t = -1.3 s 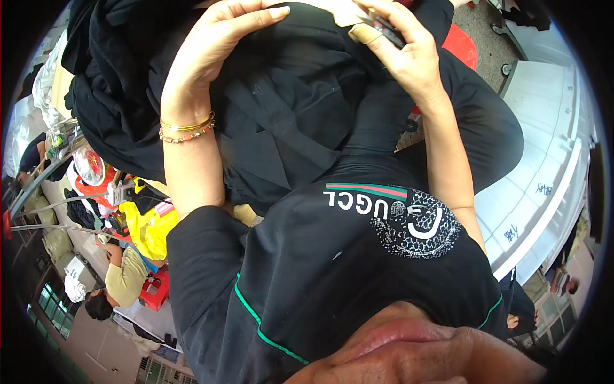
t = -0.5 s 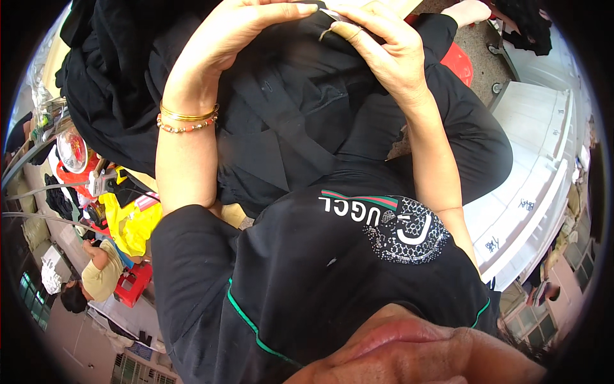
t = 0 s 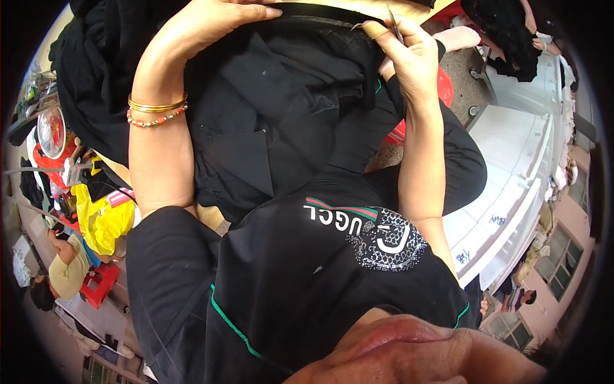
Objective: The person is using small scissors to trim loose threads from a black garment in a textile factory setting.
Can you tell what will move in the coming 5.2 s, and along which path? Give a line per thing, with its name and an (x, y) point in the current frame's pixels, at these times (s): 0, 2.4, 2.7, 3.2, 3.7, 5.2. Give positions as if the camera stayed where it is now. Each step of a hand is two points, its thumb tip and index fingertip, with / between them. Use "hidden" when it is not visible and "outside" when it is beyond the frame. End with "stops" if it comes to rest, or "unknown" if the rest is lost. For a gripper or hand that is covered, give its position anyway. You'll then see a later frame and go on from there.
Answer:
small thread scissors: (396, 29) (327, 94) (321, 104) (343, 94) (370, 83) (342, 63)
black garment: (283, 91) (250, 61) (273, 66) (355, 100) (329, 94) (298, 82)
left hand: (260, 17)/(273, 17) outside (264, 11)/outside (310, 72)/(329, 54) (327, 57)/(336, 47) (275, 48)/(288, 38)
right hand: (367, 27)/(367, 18) (308, 102)/(324, 63) (314, 107)/(317, 96) (410, 84)/(411, 88) (352, 81)/(366, 49) (327, 71)/(341, 33)

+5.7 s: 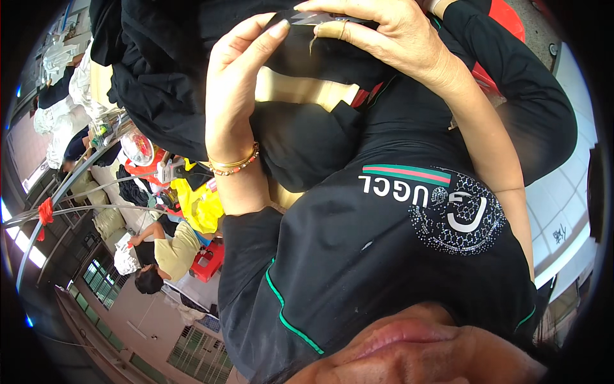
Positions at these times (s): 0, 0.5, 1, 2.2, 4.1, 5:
small thread scissors: (321, 18) (317, 18) (335, 8) (252, 26) hidden hidden
black garment: (312, 50) (306, 54) (324, 57) (306, 49) hidden outside
pile of black garments: (158, 72) (158, 72) (158, 72) (158, 72) (251, 67) hidden
left hand: (277, 32)/(288, 14) (274, 32)/(285, 15) (277, 25)/(282, 6) (249, 33)/(258, 20) outside outside
right hand: (319, 30)/(304, 4) (315, 28)/(300, 4) (291, 26)/(286, 3) (267, 31)/(244, 14) (396, 1)/outside outside

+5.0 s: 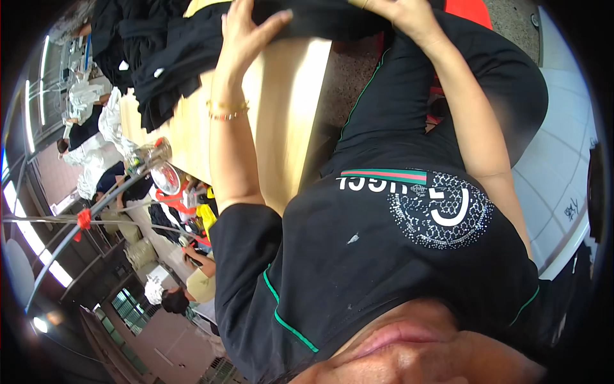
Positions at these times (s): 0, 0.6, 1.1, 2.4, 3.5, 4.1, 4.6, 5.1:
small thread scissors: hidden (423, 2) hidden (353, 13) (332, 40) (330, 43) (335, 42) (341, 34)
black garment: (321, 19) (298, 55) (308, 54) (275, 99) (244, 94) stops
left hand: (283, 13)/outside (169, 80)/(167, 65) (249, 47)/(249, 34) (184, 85)/(181, 76) (300, 47)/(310, 39) (299, 50)/(312, 45) unknown
right hand: outside (386, 24)/(385, 22) outside (340, 19)/(342, 31) (329, 46)/(320, 23) (328, 50)/(317, 31) (331, 49)/(321, 30) (315, 49)/(319, 36)

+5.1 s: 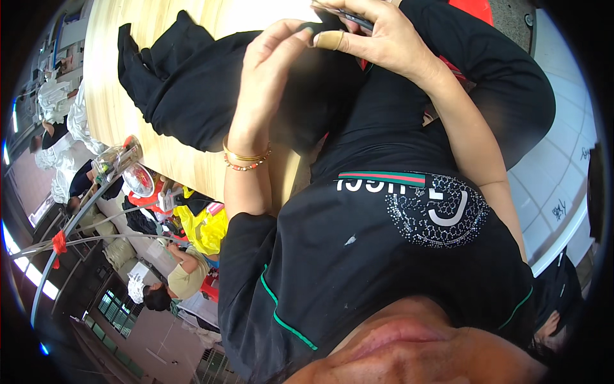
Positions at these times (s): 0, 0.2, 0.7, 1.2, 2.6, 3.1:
small thread scissors: (351, 16) (358, 14) (337, 30) (305, 45) (273, 61) outside
black garment: (225, 86) (219, 91) (256, 91) (258, 93) (243, 96) (232, 70)
left hand: (305, 32)/(319, 30) (298, 48)/(298, 34) (259, 53)/(270, 35) (270, 61)/(277, 43) (246, 67)/(254, 57) (285, 113)/(269, 70)
right hand: (318, 31)/(322, 16) (331, 23)/(340, 24) (333, 46)/(324, 5) (306, 53)/(289, 23) (283, 63)/(269, 50) (342, 7)/outside

